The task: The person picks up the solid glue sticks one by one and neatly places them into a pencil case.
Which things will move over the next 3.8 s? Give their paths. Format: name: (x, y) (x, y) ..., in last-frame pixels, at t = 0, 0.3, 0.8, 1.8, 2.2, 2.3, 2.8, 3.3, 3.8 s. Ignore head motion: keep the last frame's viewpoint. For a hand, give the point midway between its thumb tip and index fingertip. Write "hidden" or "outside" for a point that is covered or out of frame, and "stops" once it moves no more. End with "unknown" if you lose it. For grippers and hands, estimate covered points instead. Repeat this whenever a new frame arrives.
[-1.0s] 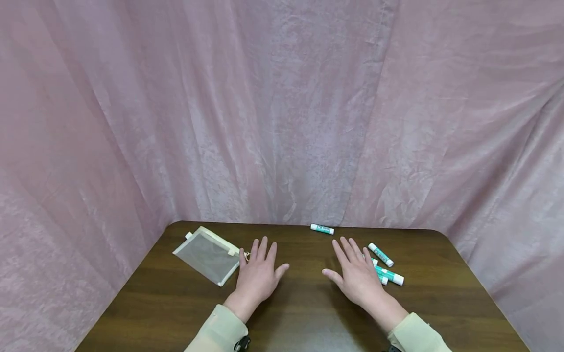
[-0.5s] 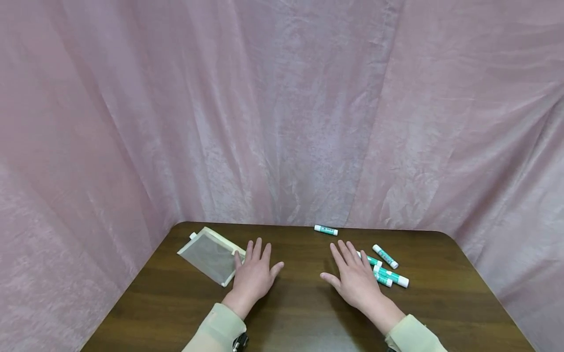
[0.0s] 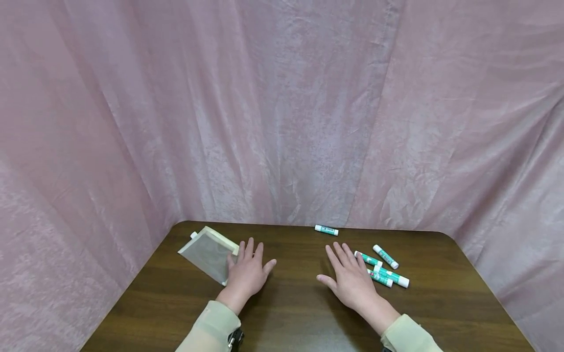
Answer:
translucent mesh pencil case: (211, 255) (211, 255) (211, 255) (212, 254) (214, 256) (215, 256) (218, 256) (224, 256) (230, 257)
left hand: (265, 251) (259, 250) (254, 252) (252, 255) (254, 258) (255, 258) (258, 260) (263, 263) (268, 266)

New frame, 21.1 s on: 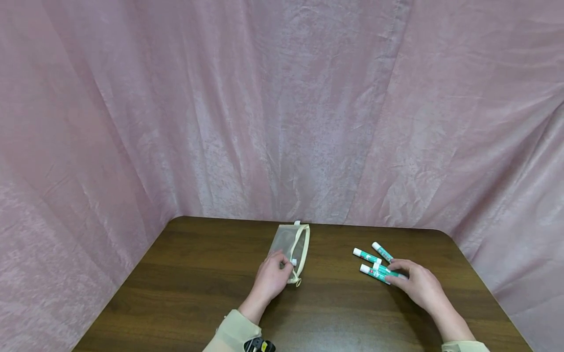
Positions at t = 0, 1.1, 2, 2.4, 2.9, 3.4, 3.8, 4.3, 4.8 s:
green and white glue stick: (375, 274) (375, 274) (375, 274) (377, 274) (376, 273) (376, 273) (377, 273) (376, 269) (374, 260)

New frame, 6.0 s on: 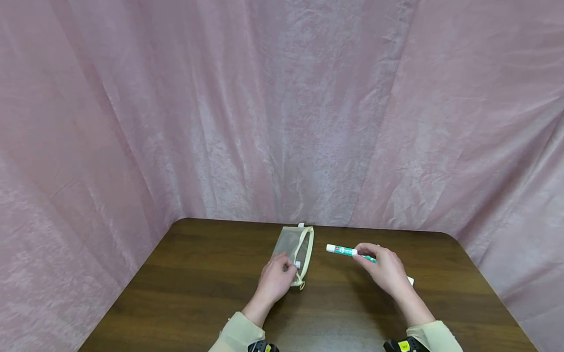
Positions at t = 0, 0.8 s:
green and white glue stick: (342, 250) (319, 252)
right hand: (351, 254) (328, 253)

